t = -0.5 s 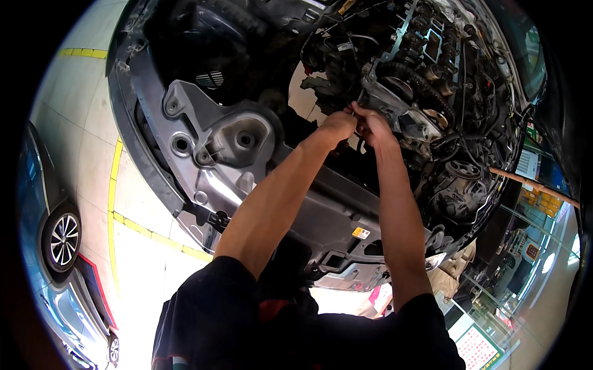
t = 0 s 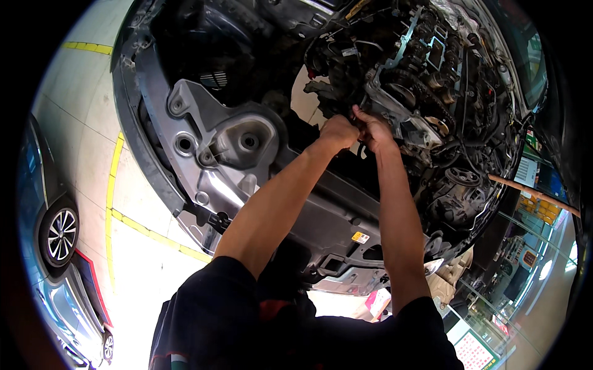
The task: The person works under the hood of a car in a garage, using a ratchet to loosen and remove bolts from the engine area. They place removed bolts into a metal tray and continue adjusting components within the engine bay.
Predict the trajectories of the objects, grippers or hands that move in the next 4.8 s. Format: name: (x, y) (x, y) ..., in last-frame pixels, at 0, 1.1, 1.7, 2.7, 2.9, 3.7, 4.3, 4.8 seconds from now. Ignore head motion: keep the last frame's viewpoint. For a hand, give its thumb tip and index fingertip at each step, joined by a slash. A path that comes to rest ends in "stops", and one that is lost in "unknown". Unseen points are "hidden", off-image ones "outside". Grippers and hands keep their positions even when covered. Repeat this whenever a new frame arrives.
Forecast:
metal socket wrench with long shaft: (359, 122) (356, 120) (349, 115) (348, 109) (351, 109) (348, 107) (354, 102) (346, 104)
left hand: (354, 132)/(348, 134) (352, 128)/(347, 131) (346, 122)/(341, 134) (351, 127)/(342, 137) (351, 119)/(338, 126) (349, 108)/(340, 119) (349, 105)/(348, 120) (346, 111)/(342, 122)
right hand: (357, 108)/(351, 112) (356, 105)/(349, 110) (370, 100)/(359, 96) (360, 108)/(357, 109) (360, 105)/(352, 104) (355, 92)/(346, 98) (363, 90)/(350, 93) (354, 89)/(343, 95)

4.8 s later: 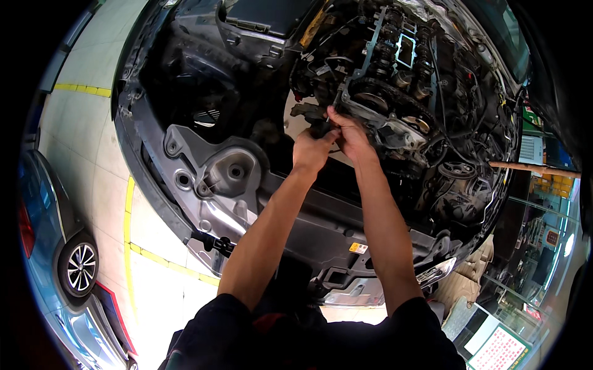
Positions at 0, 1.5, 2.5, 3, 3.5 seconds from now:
right hand: (333, 106)/(326, 114) (335, 107)/(327, 115) (335, 109)/(330, 115) (337, 100)/(326, 105) (333, 102)/(329, 102)

